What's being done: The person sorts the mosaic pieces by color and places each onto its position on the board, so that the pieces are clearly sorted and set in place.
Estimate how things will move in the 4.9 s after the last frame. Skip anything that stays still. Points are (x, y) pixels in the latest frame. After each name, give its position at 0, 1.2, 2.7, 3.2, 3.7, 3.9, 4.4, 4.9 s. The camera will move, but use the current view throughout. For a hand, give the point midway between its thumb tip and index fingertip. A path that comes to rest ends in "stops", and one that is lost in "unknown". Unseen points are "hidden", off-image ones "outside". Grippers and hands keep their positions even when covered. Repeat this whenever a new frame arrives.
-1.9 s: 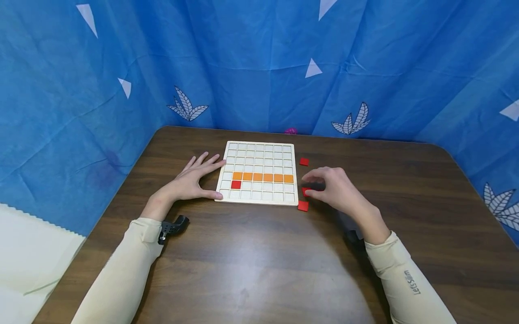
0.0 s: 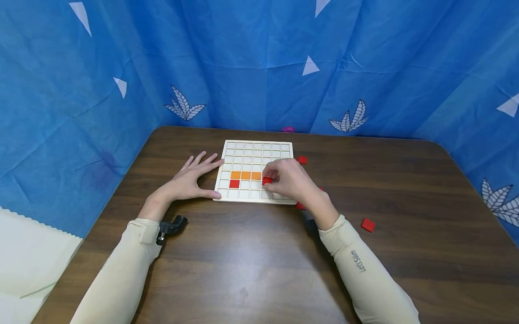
red square tile: (268, 181) (245, 184) stops
red square tile: (302, 160) (302, 160) (301, 164) (280, 170) (262, 183) (259, 184) stops
right hand: (263, 184) (253, 172) (301, 163) (278, 172) (259, 185) (257, 186) (253, 188) (276, 187)

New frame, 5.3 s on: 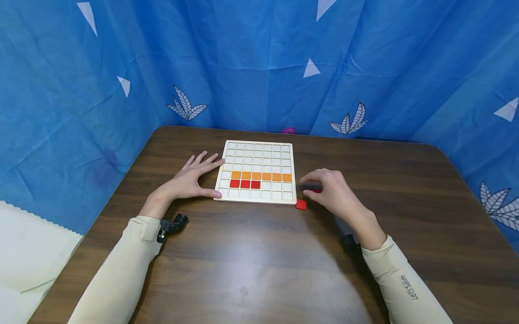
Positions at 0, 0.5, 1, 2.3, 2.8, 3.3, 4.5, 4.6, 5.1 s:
red square tile: (317, 192) (317, 192) (313, 189) (267, 185) stops
red square tile: (301, 204) (301, 204) (301, 204) (301, 204) (301, 204) (301, 204) (302, 204) (303, 203) (297, 189)
right hand: (302, 189) (316, 194) (312, 192) (263, 187) (263, 187) (268, 187) (302, 207) (303, 206) (295, 191)

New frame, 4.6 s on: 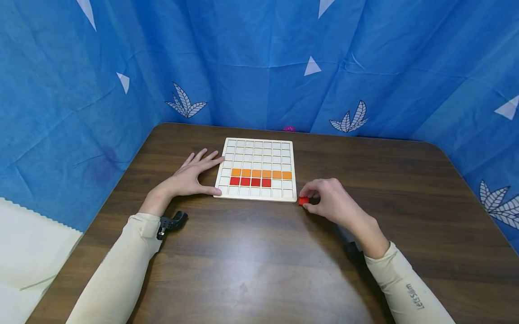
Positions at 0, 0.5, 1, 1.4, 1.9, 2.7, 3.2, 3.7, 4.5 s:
red square tile: (303, 201) (297, 187) (281, 181) (278, 183) stops
right hand: (303, 204) (295, 189) (278, 183) (276, 185) (274, 187) (295, 197) (329, 205) (352, 212) (367, 225)

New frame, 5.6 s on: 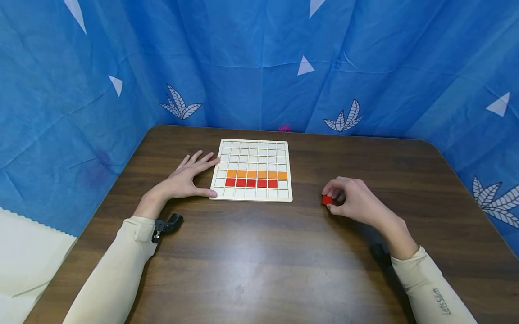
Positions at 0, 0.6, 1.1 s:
red square tile: (328, 200) (306, 180) (291, 179)
right hand: (327, 204) (305, 183) (289, 182)

